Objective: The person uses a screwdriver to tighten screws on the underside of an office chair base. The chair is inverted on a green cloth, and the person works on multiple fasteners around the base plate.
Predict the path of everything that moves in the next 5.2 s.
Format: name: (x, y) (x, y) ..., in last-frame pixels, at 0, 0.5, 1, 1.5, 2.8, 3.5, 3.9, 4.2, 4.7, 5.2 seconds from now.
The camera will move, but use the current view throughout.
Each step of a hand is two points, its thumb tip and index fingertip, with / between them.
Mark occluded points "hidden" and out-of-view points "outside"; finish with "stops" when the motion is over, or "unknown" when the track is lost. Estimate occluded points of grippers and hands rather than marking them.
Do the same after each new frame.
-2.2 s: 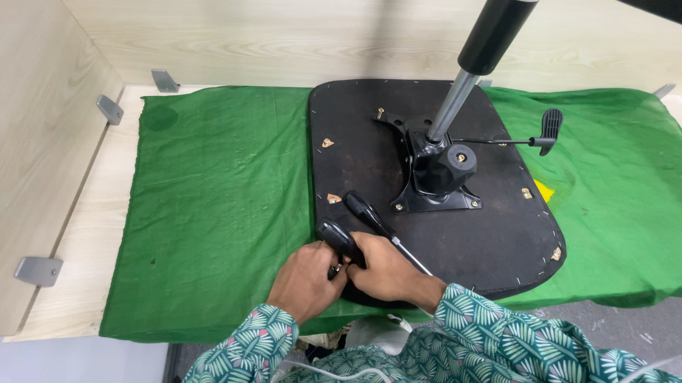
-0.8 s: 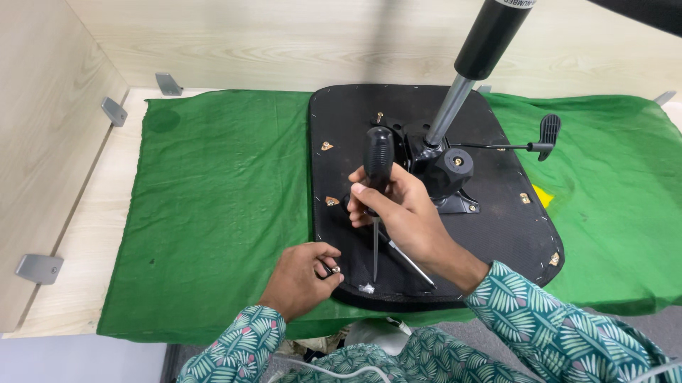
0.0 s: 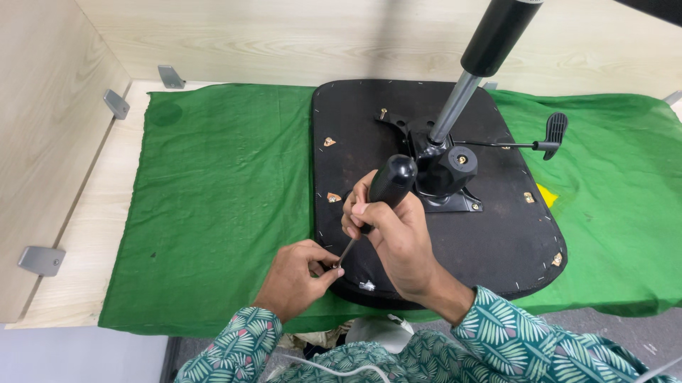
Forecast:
large black-handled screwdriver: (374, 211) (349, 213) (341, 222) (348, 215) (378, 216) (373, 218) (400, 186) (358, 255) stops
right hand: (360, 207)/(361, 210) (328, 239)/(326, 210) (332, 241)/(325, 222) (337, 230)/(333, 207) (364, 222)/(362, 220) (354, 231)/(347, 192) (373, 193)/(374, 188) (346, 266)/(352, 261) (343, 262)/(356, 259) (341, 257)/(350, 257)

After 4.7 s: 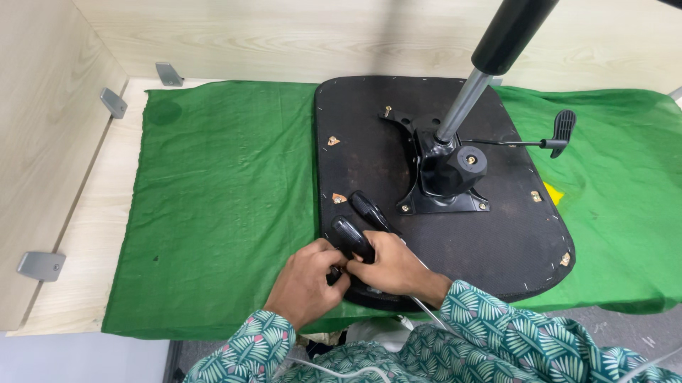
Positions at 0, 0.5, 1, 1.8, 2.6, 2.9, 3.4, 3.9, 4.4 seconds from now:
large black-handled screwdriver: (371, 256) (369, 254) (369, 211) (394, 210) (381, 221) (372, 215) (390, 207) (393, 209) (390, 216)
right hand: (353, 266)/(365, 263) (350, 261)/(359, 261) (355, 211)/(355, 207) (382, 212)/(380, 200) (353, 225)/(357, 214) (356, 224)/(353, 199) (373, 213)/(373, 188) (370, 213)/(380, 195) (364, 218)/(379, 198)

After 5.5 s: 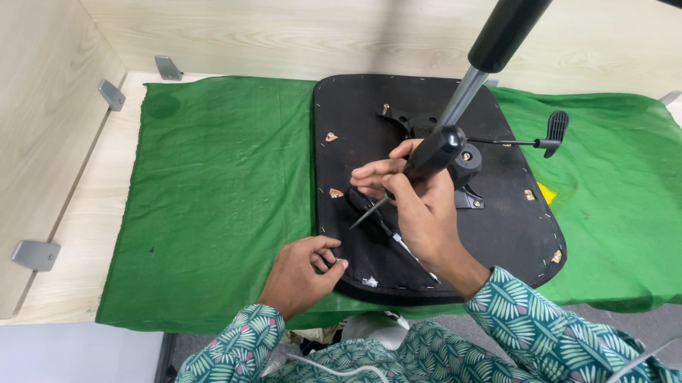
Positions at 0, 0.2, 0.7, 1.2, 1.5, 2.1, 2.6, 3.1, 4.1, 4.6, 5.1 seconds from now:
large black-handled screwdriver: (410, 176) (406, 156) (374, 148) (365, 144) (360, 137) (359, 141) (343, 137) (362, 128) (359, 136) (348, 173) (353, 187)
left hand: (343, 264)/(338, 245) (335, 243)/(330, 228) (333, 205)/(330, 197) (332, 197)/(331, 196) (332, 198)/(330, 198) (333, 204)/(331, 197) (333, 203)/(332, 196) (331, 203)/(332, 194) (330, 206)/(331, 197) (330, 201)/(332, 193) (330, 199)/(331, 194)
right hand: (390, 169)/(393, 155) (387, 155)/(391, 146) (362, 142)/(369, 136) (351, 142)/(354, 135) (345, 134)/(347, 125) (338, 134)/(349, 135) (307, 119)/(336, 141) (346, 112)/(345, 115) (328, 105)/(349, 133) (334, 178)/(342, 164) (341, 199)/(343, 185)

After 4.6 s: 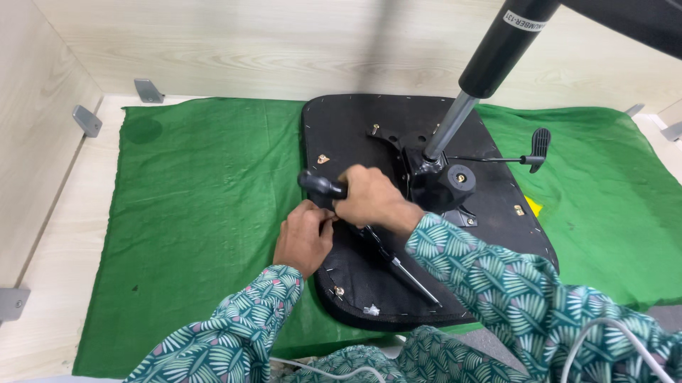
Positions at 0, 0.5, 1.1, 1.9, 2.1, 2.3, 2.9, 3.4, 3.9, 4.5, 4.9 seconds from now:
large black-handled screwdriver: (347, 195) (351, 207) (353, 210) (352, 209) (353, 209) (353, 210) (351, 205) (371, 206) (388, 227) (393, 239) (382, 236)
left hand: (329, 223)/(330, 214) (329, 221)/(329, 216) (330, 222)/(331, 216) (330, 221)/(331, 214) (330, 221)/(331, 215) (332, 220)/(332, 214) (334, 255)/(336, 240) (337, 300)/(340, 281) (350, 296)/(346, 283) (351, 294)/(345, 285) (350, 294)/(340, 282)
right hand: (334, 201)/(341, 185) (339, 220)/(340, 205) (341, 219)/(340, 206) (340, 219)/(340, 208) (342, 220)/(340, 206) (342, 221)/(339, 206) (333, 202)/(332, 198) (362, 211)/(366, 184) (377, 238)/(379, 208) (381, 246)/(378, 208) (369, 248)/(372, 221)

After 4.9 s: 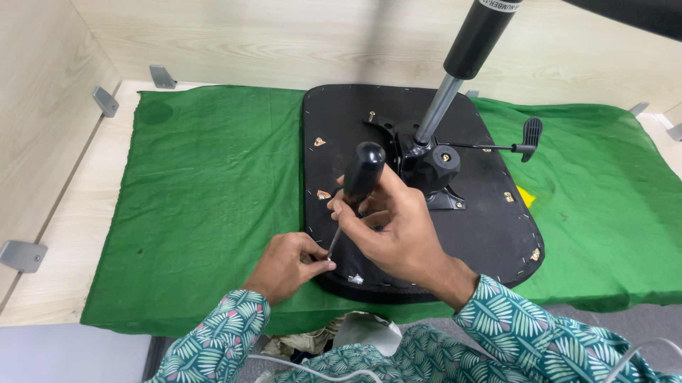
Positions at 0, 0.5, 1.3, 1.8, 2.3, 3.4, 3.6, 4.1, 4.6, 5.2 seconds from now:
large black-handled screwdriver: (352, 198) (359, 204) (348, 232) (339, 247) (337, 250) (336, 178) (349, 174) (361, 189) (356, 203) (351, 227)
small metal screw: (328, 260) (326, 260) (323, 259) (313, 258) hidden (324, 259) stops
left hand: (332, 267)/(324, 257) (332, 267)/(324, 257) (323, 266)/(322, 257) (325, 264)/(320, 252) (317, 260)/(319, 249) (330, 267)/(325, 255) stops
right hand: (338, 209)/(342, 184) (340, 208)/(334, 187) (324, 246)/(339, 242) (315, 254)/(329, 253) (310, 256)/(324, 254) (320, 181)/(317, 163) (333, 174)/(335, 154) (352, 191)/(350, 175) (331, 199)/(345, 202) (310, 221)/(335, 239)

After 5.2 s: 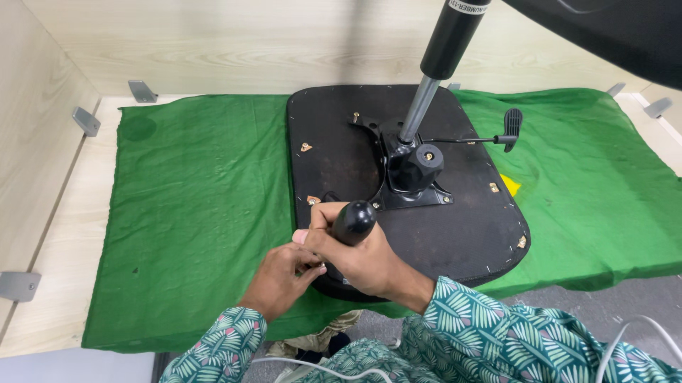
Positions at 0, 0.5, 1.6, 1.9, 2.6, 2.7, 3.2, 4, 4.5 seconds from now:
large black-handled screwdriver: (342, 236) (336, 231) (330, 210) (335, 203) (332, 193) (335, 182) (327, 251) (340, 236) (331, 116)
small metal screw: (322, 265) (322, 268) (318, 264) (320, 264) (317, 266) (317, 266) (306, 268) stops
left hand: (323, 271)/(320, 264) (321, 272)/(320, 265) (322, 270)/(315, 265) (322, 270)/(318, 264) (317, 273)/(309, 268) (317, 273)/(311, 267) (314, 271)/(316, 259) (321, 275)/(307, 264) (305, 211)/(301, 196)
right hand: (300, 234)/(326, 250) (293, 236)/(321, 248) (294, 230)/(327, 217) (295, 219)/(328, 209) (310, 187)/(311, 157) (308, 180)/(308, 162) (315, 268)/(319, 261) (315, 237)/(315, 238) (317, 114)/(329, 104)

